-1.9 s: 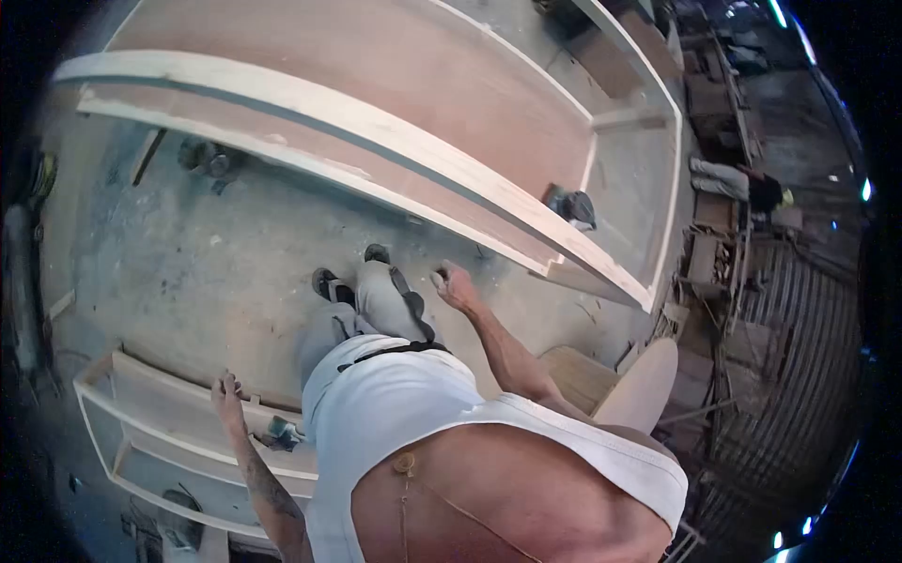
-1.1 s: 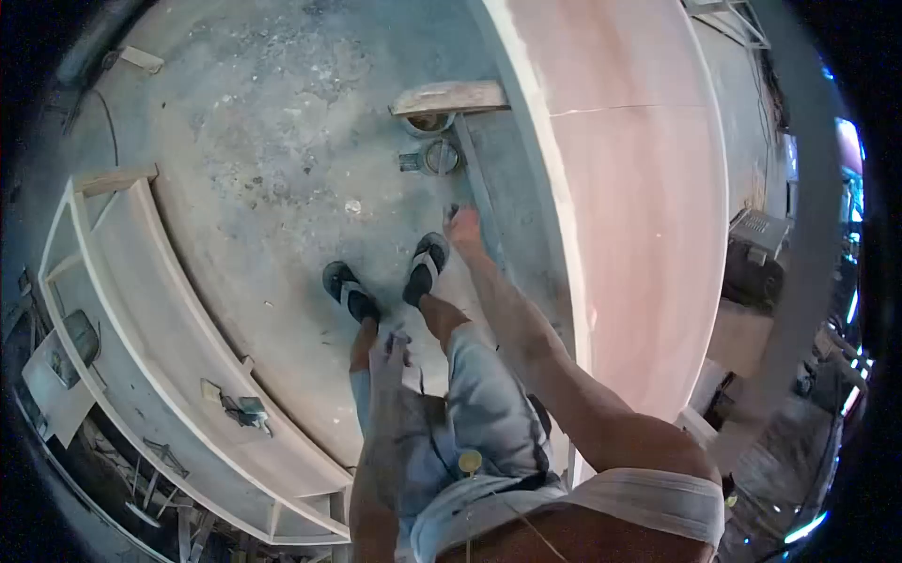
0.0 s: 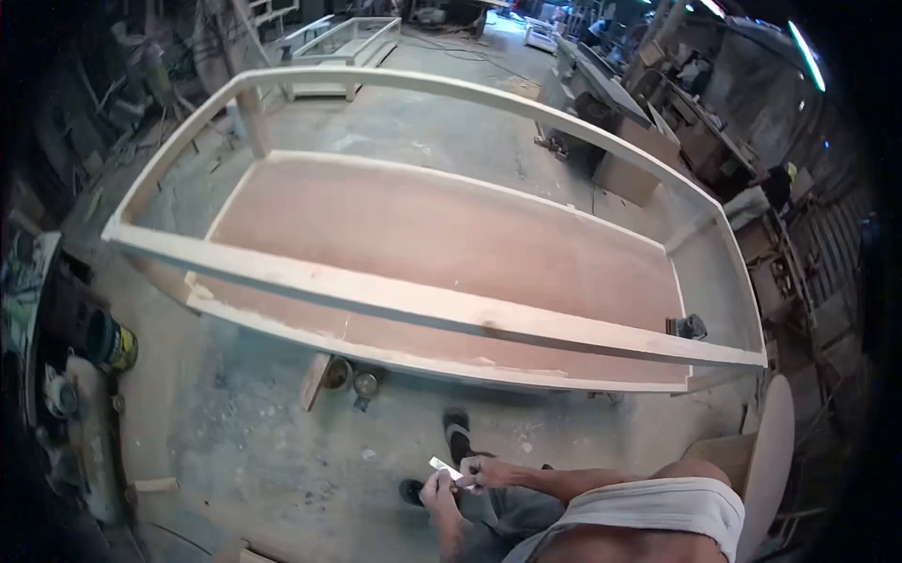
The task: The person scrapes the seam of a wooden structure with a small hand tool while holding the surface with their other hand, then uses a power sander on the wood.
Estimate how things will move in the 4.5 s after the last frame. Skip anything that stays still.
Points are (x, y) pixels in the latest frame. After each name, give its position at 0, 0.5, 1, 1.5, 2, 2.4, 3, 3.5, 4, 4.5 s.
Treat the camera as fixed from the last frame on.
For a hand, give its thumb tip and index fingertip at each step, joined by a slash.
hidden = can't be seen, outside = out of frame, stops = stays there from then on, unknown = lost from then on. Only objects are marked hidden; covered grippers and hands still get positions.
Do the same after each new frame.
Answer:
small metal scraper blade: (447, 470) (547, 404) (610, 350) (598, 347) (592, 350) (591, 348) (591, 349) (591, 347) stops
left hand: (442, 474)/(448, 480) (572, 419)/(564, 426) (602, 347)/(595, 327) (598, 318)/(579, 281) stops
right hand: (457, 485)/(463, 483) (573, 442)/(574, 429) (617, 361)/(616, 359) (605, 358)/(606, 357) (599, 360)/(602, 358) (599, 355)/(601, 353) (596, 358)/(598, 357) (598, 354)/(597, 353) (597, 351)/(596, 350) (596, 345)/(596, 344)

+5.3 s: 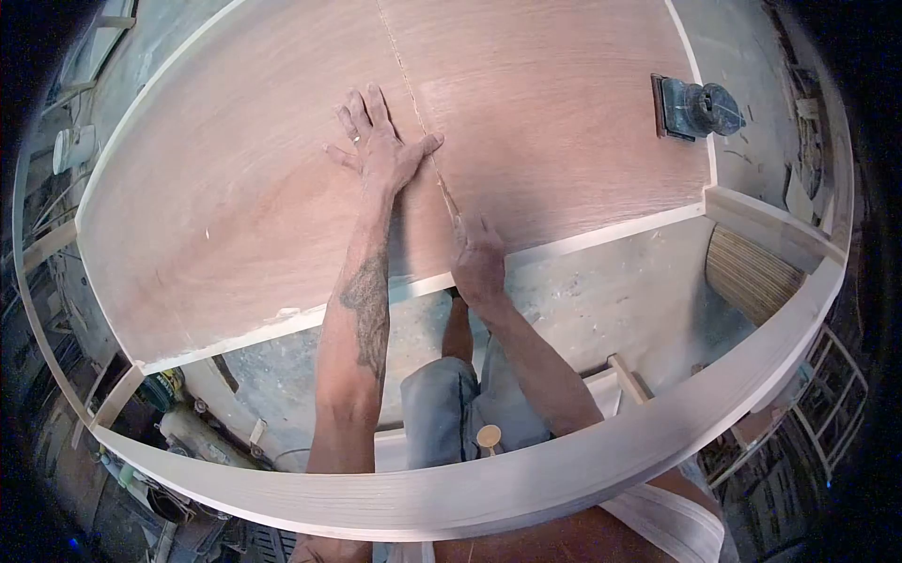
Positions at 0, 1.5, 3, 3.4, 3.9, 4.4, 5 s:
small metal scraper blade: (451, 207) (441, 175) (445, 182) (440, 167) (437, 159) (435, 147) (433, 136)
left hand: (441, 139)/(370, 90) (396, 124)/(374, 92) (293, 222)/(252, 208) (301, 219)/(252, 206) stops
right hand: (459, 236)/(461, 226) (449, 195)/(447, 172) (445, 193)/(450, 198) (445, 183)/(454, 186) (439, 175)/(446, 176) (430, 155)/(439, 155) (433, 151)/(441, 157)

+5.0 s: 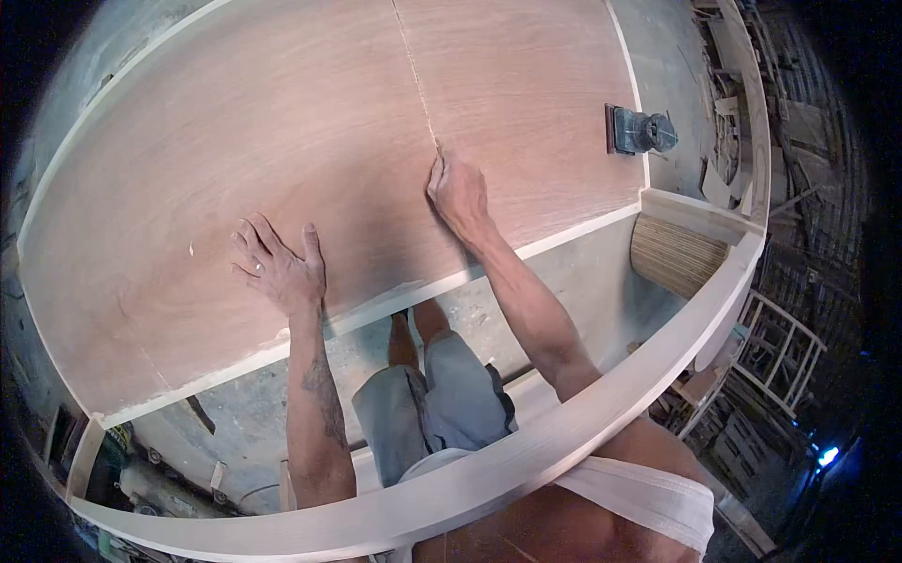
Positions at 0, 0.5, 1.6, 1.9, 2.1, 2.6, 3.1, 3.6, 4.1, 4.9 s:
small metal scraper blade: (438, 151) (431, 128) (430, 128) (430, 128) (428, 123) (427, 116) (425, 96) (428, 111) (424, 97) (425, 107)
right hand: (440, 165)/(443, 170) (436, 142)/(438, 140) (432, 137)/(433, 142) (434, 143)/(437, 149) (431, 140)/(436, 144) (435, 135)/(434, 137) (429, 118)/(429, 119) (439, 136)/(439, 139) (427, 122)/(427, 127) (436, 127)/(435, 133)

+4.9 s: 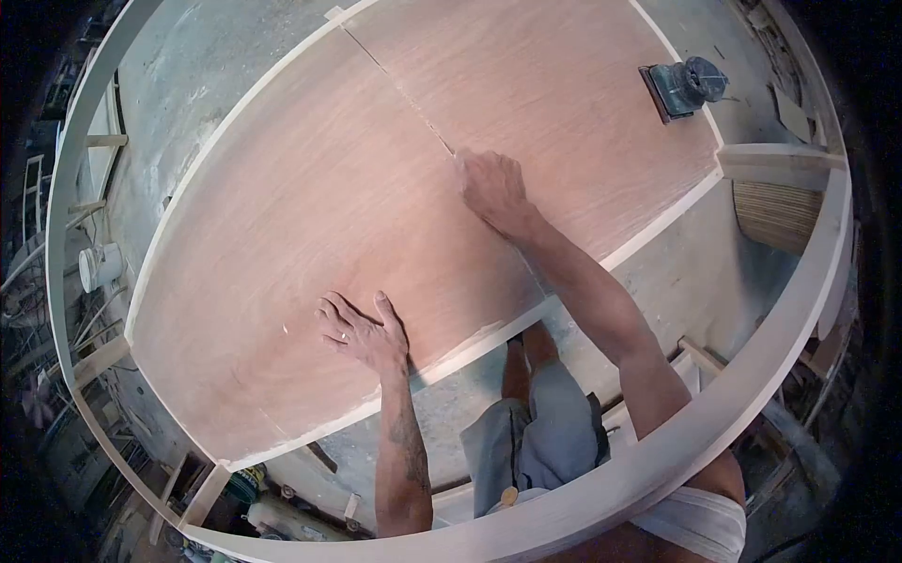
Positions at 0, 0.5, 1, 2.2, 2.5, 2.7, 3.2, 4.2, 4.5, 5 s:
small metal scraper blade: (450, 149) (444, 144) (436, 133) (449, 148) (547, 259) (635, 271) hidden (418, 60) (419, 78) (403, 67)
right hand: (467, 166)/(470, 171) (460, 162)/(463, 166) (452, 158)/(456, 163) (468, 166)/(470, 170) (562, 276)/(565, 283) (660, 358)/(666, 351) unknown

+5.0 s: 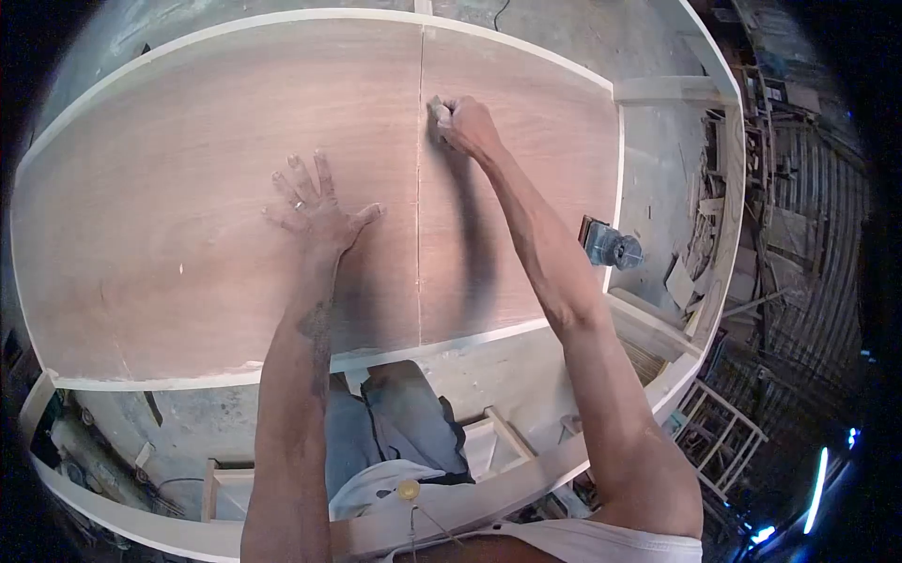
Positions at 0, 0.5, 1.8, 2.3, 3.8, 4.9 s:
small metal scraper blade: (440, 111) (438, 117) (425, 98) (426, 111) (428, 111) (421, 122)
right hand: (432, 103)/(440, 117) (433, 114)/(439, 131) (438, 110)/(446, 111) (434, 116)/(442, 118) (432, 124)/(443, 125) (430, 136)/(440, 136)

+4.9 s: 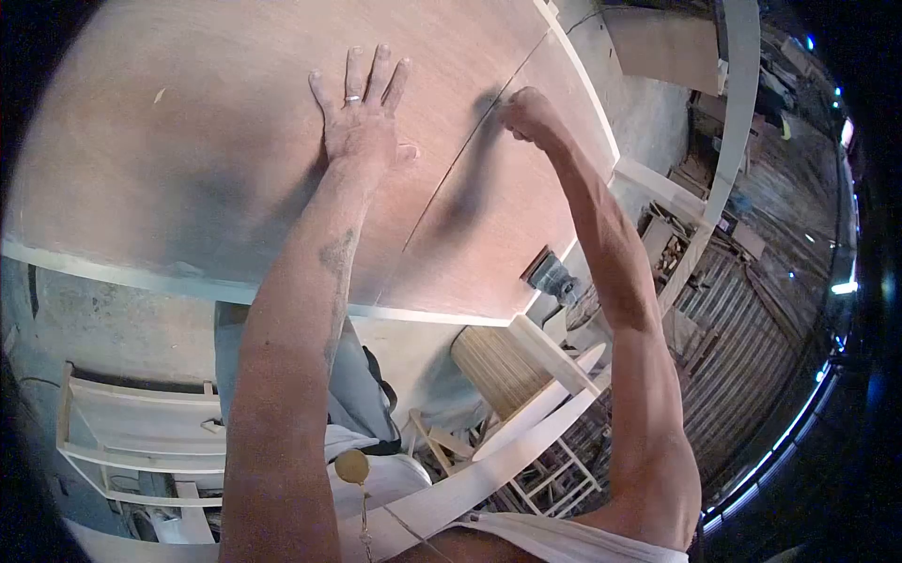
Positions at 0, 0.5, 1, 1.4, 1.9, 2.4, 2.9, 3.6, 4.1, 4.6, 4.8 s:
small metal scraper blade: (503, 101) (522, 112) (496, 119) (490, 126) (503, 122) (493, 112) (488, 120) (480, 133) (494, 122) stops
right hand: (501, 118)/(512, 124) (522, 105)/(518, 120) (490, 120)/(500, 133) (500, 124)/(503, 138) (504, 123)/(515, 138) (501, 131)/(509, 133) (496, 141)/(502, 145) (471, 146)/(481, 157) (490, 144)/(495, 143) (493, 128)/(500, 139) (494, 128)/(499, 137)

